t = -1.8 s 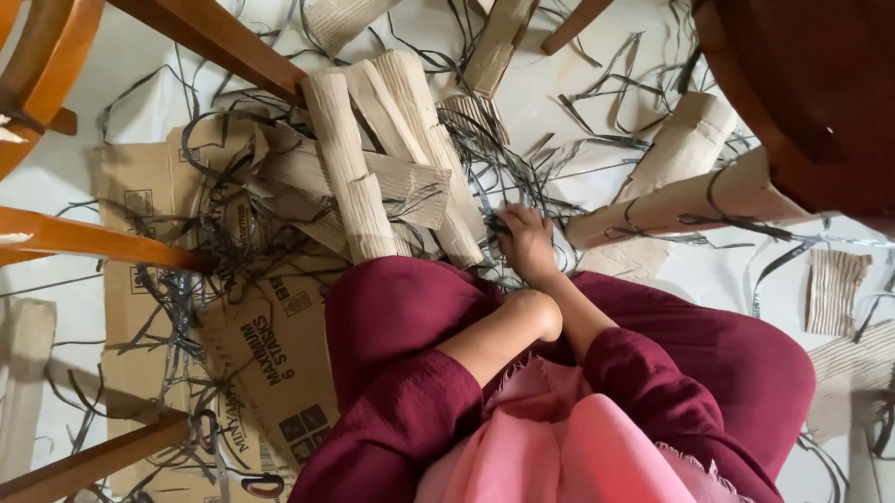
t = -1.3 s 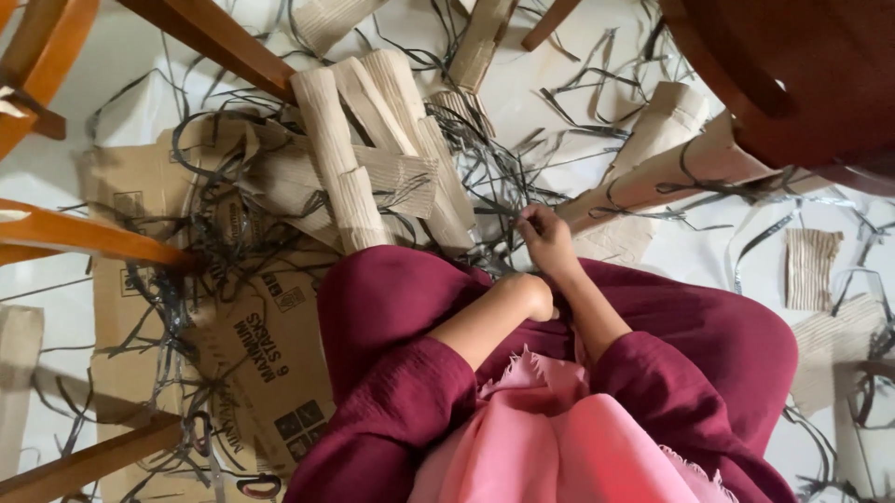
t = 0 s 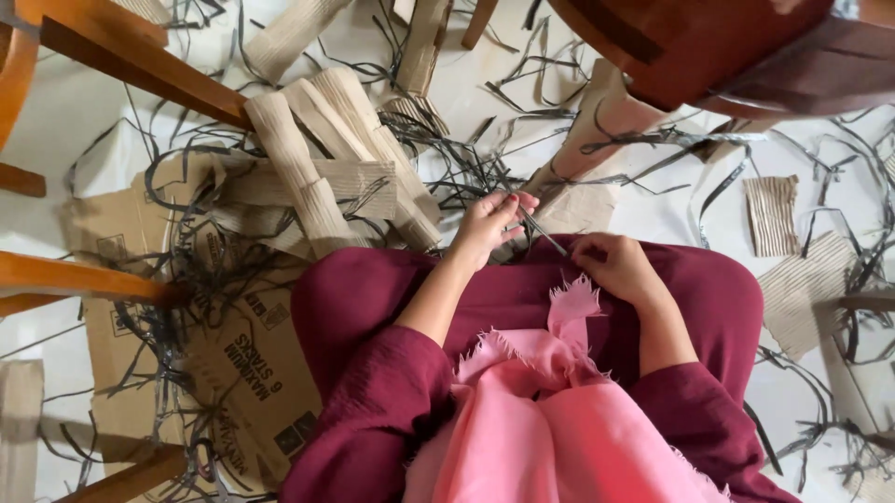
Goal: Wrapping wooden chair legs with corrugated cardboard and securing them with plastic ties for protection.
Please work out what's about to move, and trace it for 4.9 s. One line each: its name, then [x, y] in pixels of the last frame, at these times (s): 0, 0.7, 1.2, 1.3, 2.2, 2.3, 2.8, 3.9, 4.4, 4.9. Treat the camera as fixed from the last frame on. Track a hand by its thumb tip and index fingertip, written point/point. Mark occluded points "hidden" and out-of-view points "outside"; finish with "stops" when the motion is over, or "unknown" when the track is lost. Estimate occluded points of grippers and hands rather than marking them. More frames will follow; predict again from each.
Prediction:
black plastic tie: [541, 231] [568, 227] [598, 178] [595, 179] [535, 219] [535, 222] [557, 209] [539, 205] [536, 219] [538, 208]
left hand: [517, 195]/[528, 197] [520, 208]/[521, 209] [526, 203]/[525, 194] [523, 196]/[519, 186] [511, 218]/[515, 219] [515, 225]/[515, 232] [549, 218]/[564, 210] [543, 199]/[535, 191] [533, 213]/[533, 217] [512, 197]/[510, 201]
right hand: [573, 262]/[570, 253] [603, 241]/[599, 233] [658, 186]/[657, 182] [653, 167]/[650, 163] [563, 202]/[561, 204] [565, 212]/[565, 215] [567, 240]/[555, 235] [548, 217]/[546, 220] [543, 224]/[540, 215] [562, 212]/[563, 209]

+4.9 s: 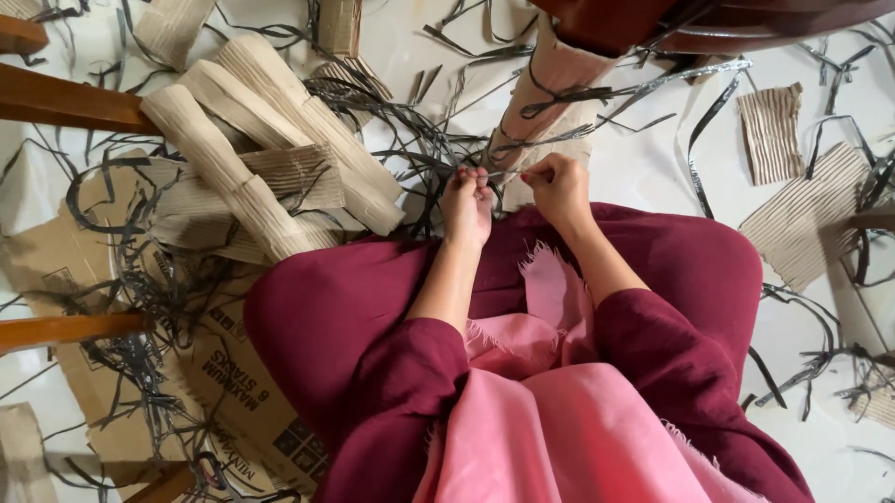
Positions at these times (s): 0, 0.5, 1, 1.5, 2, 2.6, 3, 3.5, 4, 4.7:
black plastic tie: [501, 175] [502, 167] [510, 172] [523, 177] [518, 182] [507, 176] [502, 177] [502, 175] [503, 171] [509, 182]
left hand: [470, 166]/[468, 172] [476, 167]/[485, 168] [509, 180]/[506, 178] [516, 177]/[511, 169] [519, 175]/[509, 172] [514, 182]/[506, 178] [505, 179]/[503, 174] [502, 182]/[500, 176] [501, 182]/[502, 174] [509, 180]/[505, 177]
right hand: [528, 175]/[528, 172] [528, 164]/[530, 157] [528, 167]/[530, 162] [540, 180]/[538, 176] [517, 191]/[516, 190] [517, 175]/[515, 171] [508, 182]/[515, 175] [508, 178]/[511, 179] [514, 178]/[512, 177] [510, 186]/[520, 180]

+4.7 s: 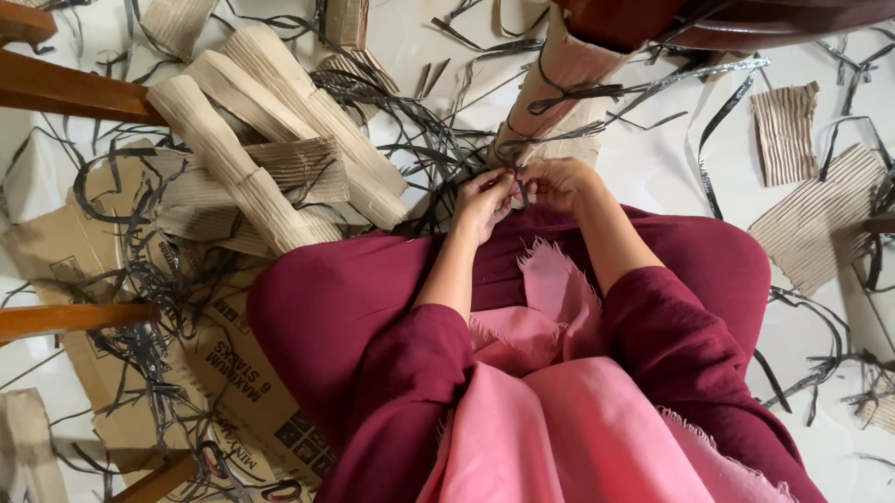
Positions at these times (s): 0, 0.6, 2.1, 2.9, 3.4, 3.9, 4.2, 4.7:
left hand: [515, 174]/[510, 171] [509, 177]/[516, 179] [511, 167]/[510, 171] [494, 162]/[502, 175] [492, 162]/[499, 170] [514, 172]/[496, 167] [524, 169]/[494, 166] [514, 169]/[481, 166]
right hand: [516, 180]/[526, 175] [518, 180]/[517, 176] [531, 174]/[524, 168] [539, 168]/[534, 168] [537, 163]/[536, 166] [531, 178]/[527, 171] [524, 180]/[524, 185] [535, 188]/[534, 194]

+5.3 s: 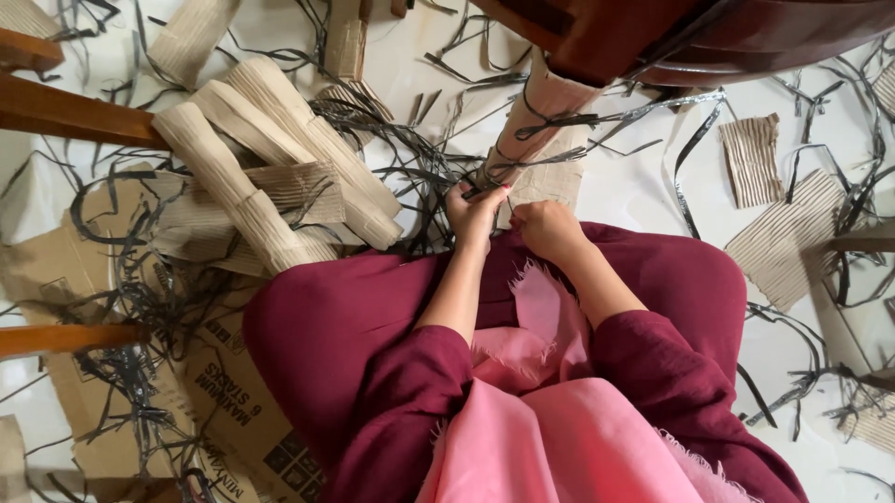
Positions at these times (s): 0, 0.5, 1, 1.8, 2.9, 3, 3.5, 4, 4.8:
dark wooden chair with cardboard-covered seat: [643, 36] outside outside outside outside outside outside outside outside
black plastic tie: [492, 184] [495, 179] [531, 187] [595, 200] [663, 222] [664, 223] [684, 202] [713, 193] [760, 176]
left hand: [509, 183]/[474, 183] [488, 238]/[472, 207] [496, 211]/[490, 195] [509, 210]/[517, 197] [523, 64]/[500, 26] [520, 71]/[494, 35] [493, 101]/[455, 80] [541, 142]/[498, 131] [629, 149]/[575, 136]
right hand: [526, 219]/[520, 229] [489, 194]/[521, 147] [493, 175]/[493, 164] [604, 187]/[618, 171] [671, 206]/[685, 200] [674, 208]/[687, 200] [688, 155]/[718, 155] [692, 138]/[813, 145] [520, 178]/[543, 138]

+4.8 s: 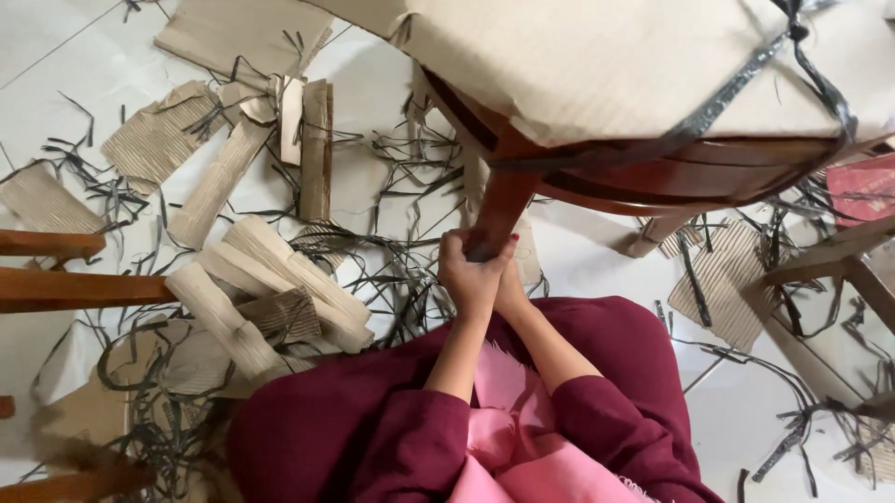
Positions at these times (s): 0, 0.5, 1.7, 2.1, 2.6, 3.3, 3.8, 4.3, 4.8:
dark wooden chair with cardboard-covered seat: [636, 112] [639, 112] [605, 137] [599, 136] [592, 145] [606, 145] [594, 140] [569, 158] [569, 158]
creased corrugated cardboard sheet: [520, 231] [520, 231] [520, 231] [520, 231] [507, 236] [521, 240] [510, 260] [490, 330] [471, 320]
left hand: [520, 240]/[475, 238] [514, 246]/[475, 227] [471, 346]/[469, 326] [472, 345]/[471, 326] [479, 279]/[443, 242] [494, 262]/[472, 248] [468, 266]/[457, 267] [457, 319]/[446, 289] [423, 350]/[417, 316]
right hand: [463, 273]/[475, 238] [469, 267]/[478, 238] [464, 271]/[475, 249] [462, 269]/[475, 247] [525, 276]/[530, 253] [540, 261]/[548, 256] [525, 273]/[531, 266] [480, 356]/[482, 333] [522, 344]/[510, 289]

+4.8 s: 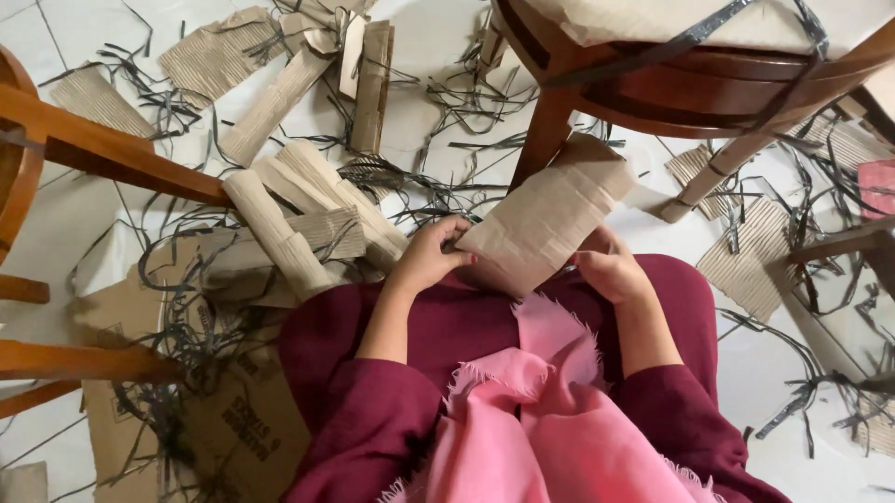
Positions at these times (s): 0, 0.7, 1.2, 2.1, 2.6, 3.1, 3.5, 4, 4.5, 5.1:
creased corrugated cardboard sheet: [545, 217] [530, 225] [530, 214] [535, 192] [538, 171] [543, 144] [541, 144] [539, 127] [543, 130] [533, 153]
left hand: [478, 261]/[475, 229] [498, 219]/[469, 196] [502, 210]/[500, 185] [520, 183]/[521, 116] [520, 108]/[523, 104] [524, 107]/[521, 100] [520, 143]/[526, 113] [562, 147]/[513, 93] [555, 142]/[515, 90] [543, 158]/[481, 76]
right hand: [571, 267]/[565, 216] [567, 220]/[603, 172] [563, 203]/[574, 194] [577, 163]/[585, 162] [591, 136]/[601, 143] [586, 144]/[586, 121] [534, 166]/[580, 133] [545, 154]/[574, 115] [535, 236]/[536, 245] [515, 238]/[506, 234]

